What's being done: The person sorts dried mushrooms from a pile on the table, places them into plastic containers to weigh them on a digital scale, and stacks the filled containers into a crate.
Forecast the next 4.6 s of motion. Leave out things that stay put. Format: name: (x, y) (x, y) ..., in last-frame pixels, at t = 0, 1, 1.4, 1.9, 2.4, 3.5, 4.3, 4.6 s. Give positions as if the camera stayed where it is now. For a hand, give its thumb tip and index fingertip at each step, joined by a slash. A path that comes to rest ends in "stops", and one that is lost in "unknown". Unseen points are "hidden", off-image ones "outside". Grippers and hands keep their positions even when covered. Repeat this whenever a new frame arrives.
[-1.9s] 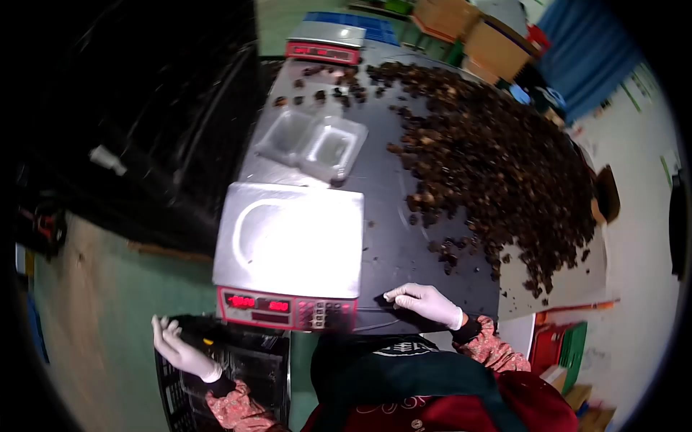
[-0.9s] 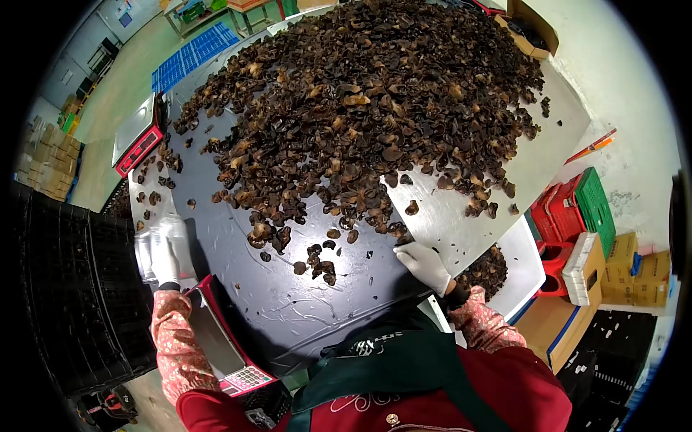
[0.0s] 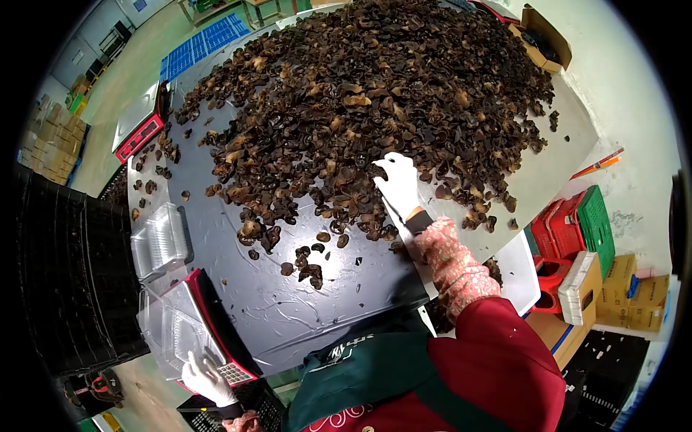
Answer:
handful of dried mushrooms: hidden hidden hidden hidden (307, 233) (312, 236) (306, 259) (241, 289)
handful of dried mushrooms: hidden hidden hidden hidden hidden hidden (356, 216) (327, 254)
left hand: (201, 362)/(187, 354) (340, 209)/(331, 199) (281, 246)/(278, 243) (297, 218)/(292, 190) (309, 240)/(302, 237) (313, 240)/(314, 222) (305, 258)/(298, 244) (243, 292)/(229, 272)
right hand: (378, 179)/(380, 162) (395, 218)/(398, 199) (358, 225)/(347, 215) (331, 211)/(322, 202) (357, 213)/(353, 204) (351, 215)/(345, 188) (349, 223)/(343, 212) (324, 256)/(316, 243)

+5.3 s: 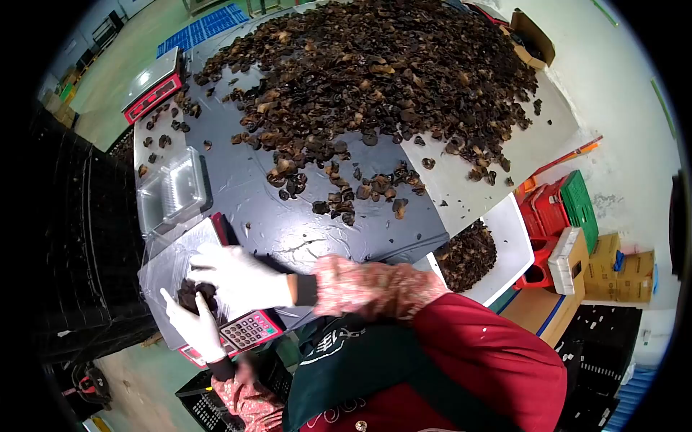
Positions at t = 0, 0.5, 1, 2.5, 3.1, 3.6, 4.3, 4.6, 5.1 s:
handful of dried mushrooms: hidden hidden (314, 209) (267, 260) (188, 303) hidden hidden hidden hidden
handful of dried mushrooms: hidden hidden (407, 205) (324, 224) (198, 297) hidden hidden hidden hidden
left hand: (194, 295)/(161, 288) (336, 193)/(337, 177) (310, 207)/(307, 200) (268, 262)/(265, 255) (187, 311)/(174, 298) (304, 231)/(308, 219) (261, 207)/(257, 197) (241, 211)/(243, 205) (263, 200)/(260, 202)
right hand: (221, 288)/(198, 277) (369, 221)/(360, 215) (405, 208)/(407, 192) (322, 226)/(317, 222) (206, 302)/(193, 289) (368, 229)/(363, 224) (306, 145)/(300, 140) (282, 175)/(278, 166) (291, 153)/(289, 149)

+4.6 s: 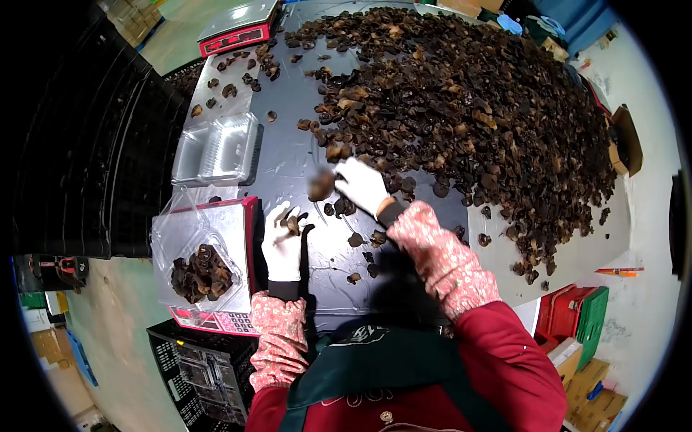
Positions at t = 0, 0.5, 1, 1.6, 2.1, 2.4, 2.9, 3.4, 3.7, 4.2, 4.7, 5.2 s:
handful of dried mushrooms: (293, 225) (312, 208) (320, 202) (210, 277) (191, 288) hidden hidden hidden hidden hidden hidden hidden
handful of dried mushrooms: hidden hidden hidden (335, 229) (325, 233) (331, 222) (180, 278) hidden hidden hidden hidden hidden
left hand: (280, 215)/(285, 209) (308, 206)/(304, 206) (323, 201)/(312, 197) (214, 271)/(203, 257) (202, 299)/(181, 280) (194, 303)/(159, 288) (196, 295)/(159, 276) (199, 288)/(175, 265) (199, 301)/(179, 285) (365, 289)/(362, 262) (417, 271)/(422, 263) (438, 229)/(438, 222)
right hand: (339, 191)/(339, 180) (358, 175)/(357, 169) (359, 149)/(361, 145) (345, 241)/(328, 216) (331, 241)/(325, 230) (330, 227)/(328, 221) (186, 282)/(182, 275) (212, 279)/(200, 262) (298, 292)/(295, 278) (460, 280)/(465, 271) (458, 254)/(466, 235) (477, 247)/(480, 241)

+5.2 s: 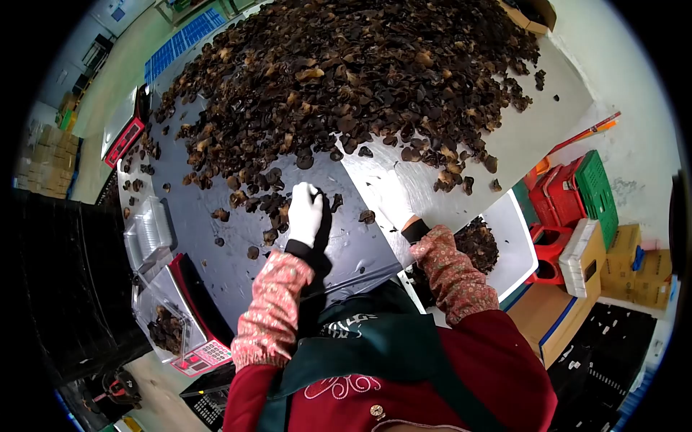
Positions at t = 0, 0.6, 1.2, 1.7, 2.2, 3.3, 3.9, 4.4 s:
handful of dried mushrooms: (316, 199) (309, 247) (252, 302) (162, 329) hidden hidden hidden hidden
handful of dried mushrooms: hidden hidden hidden hidden hidden (252, 253) (224, 321) hidden
handful of dried mushrooms: hidden hidden hidden hidden hidden (301, 243) (260, 273) (215, 299)
left hand: (317, 195)/(312, 189) (294, 228)/(307, 235) (245, 284)/(251, 280) (162, 331)/(149, 325) (220, 262)/(219, 253) (255, 255)/(249, 251) (214, 310)/(219, 305) (180, 351)/(174, 344)
right hand: (371, 187)/(371, 179) (361, 219)/(359, 205) (415, 244)/(419, 235) (273, 208)/(273, 186) (311, 218)/(295, 210) (301, 251)/(303, 242) (250, 258)/(244, 260) (201, 294)/(203, 292)

